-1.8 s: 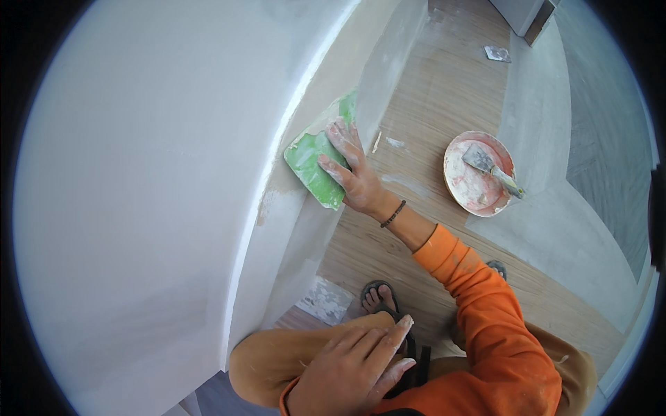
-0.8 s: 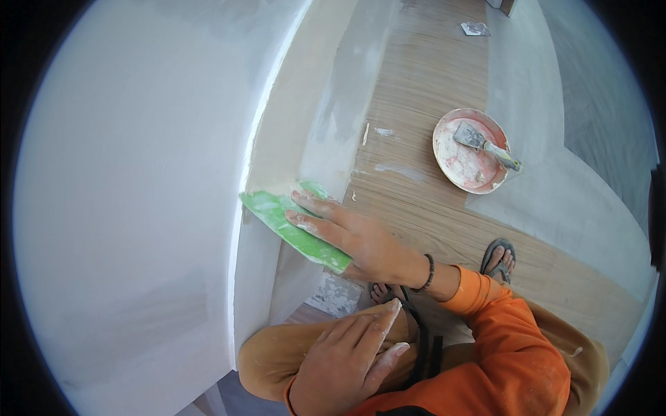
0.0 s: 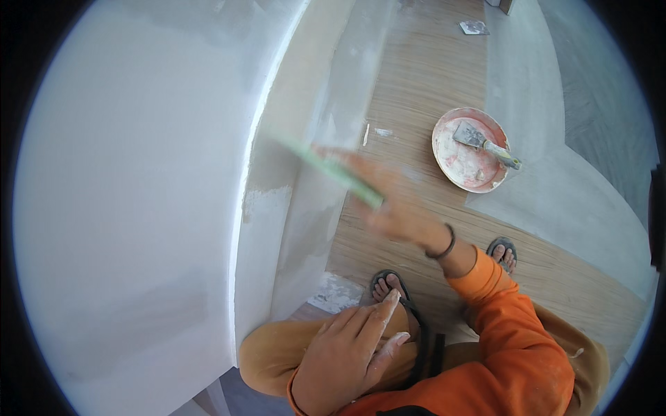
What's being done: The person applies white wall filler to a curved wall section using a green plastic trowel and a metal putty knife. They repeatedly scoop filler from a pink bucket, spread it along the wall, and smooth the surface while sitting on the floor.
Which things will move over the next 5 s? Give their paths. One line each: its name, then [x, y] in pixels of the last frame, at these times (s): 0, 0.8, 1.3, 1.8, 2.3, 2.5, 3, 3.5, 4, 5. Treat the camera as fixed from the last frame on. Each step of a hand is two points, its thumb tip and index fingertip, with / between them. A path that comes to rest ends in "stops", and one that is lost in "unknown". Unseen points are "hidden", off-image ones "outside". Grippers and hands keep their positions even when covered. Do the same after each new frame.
green plastic trowel: [331, 168] [335, 189] [312, 147] [347, 140] [296, 229] [385, 107] [419, 175] [397, 210] [402, 159] [411, 127]
metal putty knife: [485, 145] [485, 145] [485, 145] [485, 145] [485, 145] [485, 145] [483, 141] [482, 138] [485, 135] [475, 167]
left hand: [401, 340]/[396, 294] [409, 336]/[405, 288] [412, 347]/[407, 299] [410, 341]/[403, 295] [414, 341]/[412, 295] [428, 307]/[415, 266] [416, 269]/[422, 237] [364, 245]/[365, 233] [385, 163]/[395, 150] [403, 135]/[411, 123]
right hand: [353, 197]/[321, 146] [348, 224]/[343, 178] [324, 180]/[304, 140] [358, 170]/[336, 138] [344, 243]/[305, 202] [402, 157]/[385, 130] [491, 214]/[474, 207] [493, 153]/[487, 137] [493, 149]/[491, 136] [488, 177]/[479, 167]

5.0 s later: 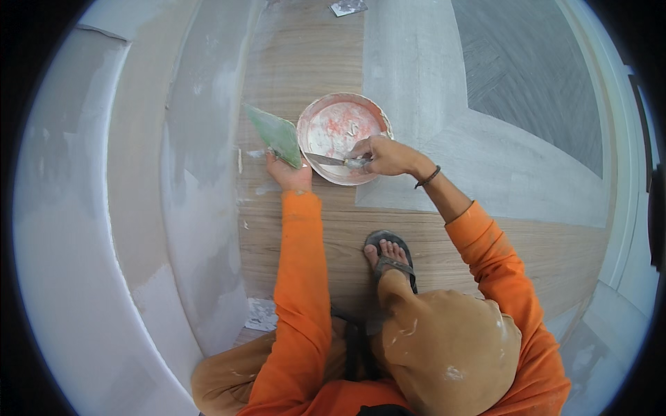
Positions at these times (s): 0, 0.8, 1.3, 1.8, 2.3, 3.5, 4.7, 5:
green plastic trowel: [276, 135] [287, 160] [282, 159] [291, 162] [263, 168] [274, 116] [280, 159] [279, 138]
metal putty knife: [343, 162] [363, 142] [381, 143] [360, 151] [370, 128] [335, 145] [369, 142] [365, 148]
left hand: [268, 147]/[276, 131] [260, 169]/[262, 155] [249, 171]/[253, 153] [257, 166]/[264, 150] [234, 177]/[239, 159] [260, 132]/[264, 117] [255, 167]/[262, 155] [259, 154]/[266, 138]
right hand: [361, 169]/[351, 159] [379, 163]/[374, 141] [394, 163]/[382, 141] [388, 158]/[366, 146] [389, 141]/[379, 128] [345, 160]/[337, 146] [387, 151]/[377, 138] [376, 149]/[364, 136]

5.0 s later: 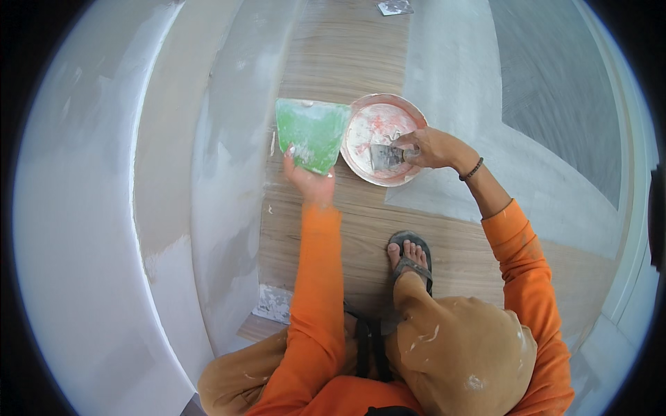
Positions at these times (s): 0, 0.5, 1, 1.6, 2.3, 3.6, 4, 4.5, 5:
green plastic trowel: [311, 132] [331, 126] [332, 124] [333, 152] [318, 174] [228, 128] [177, 174] [184, 145] [211, 247]
metal putty knife: [399, 156] [396, 159] [378, 146] [411, 129] [394, 152] [392, 161] stops
left hand: [288, 146]/[297, 130] [303, 135]/[314, 122] [305, 133]/[315, 121] [302, 154]/[313, 143] [274, 181]/[284, 165] [288, 356]/[284, 345] [310, 365]/[292, 335] stops
right hand: [409, 158]/[398, 143] [406, 164]/[393, 148] [390, 149]/[386, 137] [427, 145]/[414, 128] [418, 156]/[406, 149] [245, 156]/[242, 136] [210, 207]/[191, 156] [218, 172]/[188, 121] [243, 273]/[200, 226]

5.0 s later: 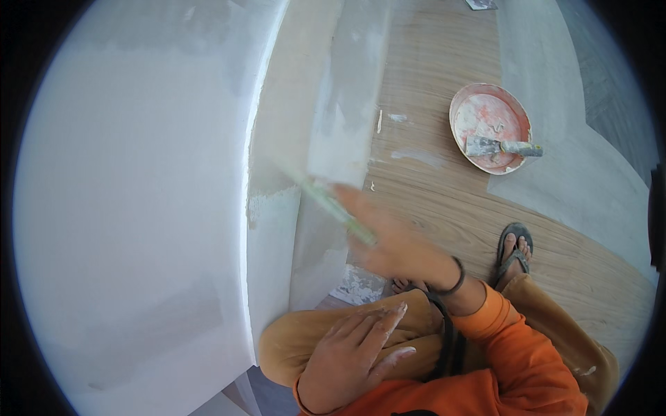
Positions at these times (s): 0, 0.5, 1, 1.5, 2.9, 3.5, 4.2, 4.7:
green plastic trowel: [328, 203] [275, 193] [294, 134] [311, 114] [322, 133] [342, 98] [321, 111] [348, 93]
right hand: [357, 239]/[323, 175] [299, 218]/[271, 168] [319, 170]/[284, 107] [333, 157]/[309, 82] [325, 179]/[305, 101] [353, 134]/[321, 63] [323, 165]/[291, 91] [354, 126]/[336, 63]

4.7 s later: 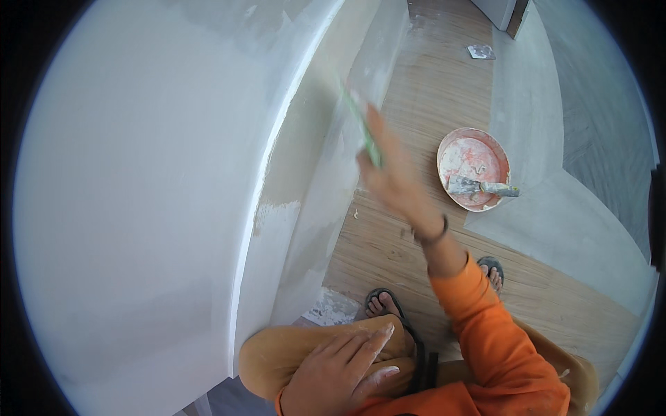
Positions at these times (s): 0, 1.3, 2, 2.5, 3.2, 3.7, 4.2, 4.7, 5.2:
green plastic trowel: [361, 125] [370, 110] [316, 236] [332, 120] [365, 88] [300, 233] [342, 164] [363, 141] [322, 157]
right hand: [360, 155]/[358, 96] [368, 140]/[367, 85] [339, 275]/[310, 213] [337, 150]/[311, 154] [368, 117]/[354, 61] [325, 263]/[284, 231] [350, 191]/[323, 187] [369, 163]/[351, 152] [343, 190]/[307, 139]

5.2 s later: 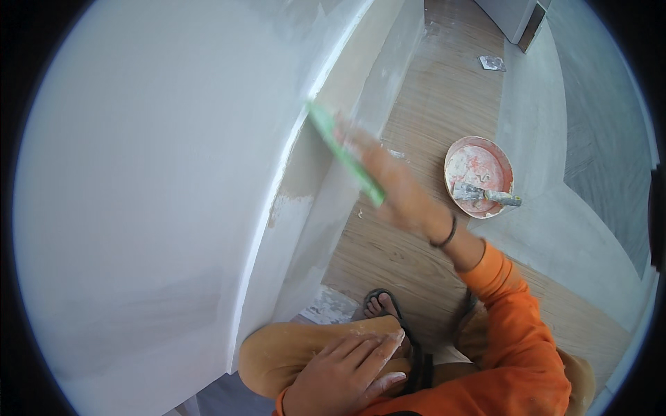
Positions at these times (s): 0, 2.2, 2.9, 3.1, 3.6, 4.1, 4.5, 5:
green plastic trowel: [344, 154] [417, 180] [406, 101] [380, 159] [444, 208] [441, 175] [469, 137] [371, 232]
left hand: [398, 376]/[399, 332] [439, 243]/[440, 229] [471, 292]/[466, 275] [472, 295]/[465, 276] [425, 268]/[426, 257] [316, 323]/[320, 317] [213, 354]/[214, 346] [227, 352]/[223, 342]
right hand: [359, 189]/[334, 134] [455, 195]/[443, 178] [419, 53]/[412, 43] [383, 106]/[384, 79] [462, 185]/[446, 164] [466, 171]/[455, 152] [483, 146]/[465, 139] [366, 266]/[356, 254]

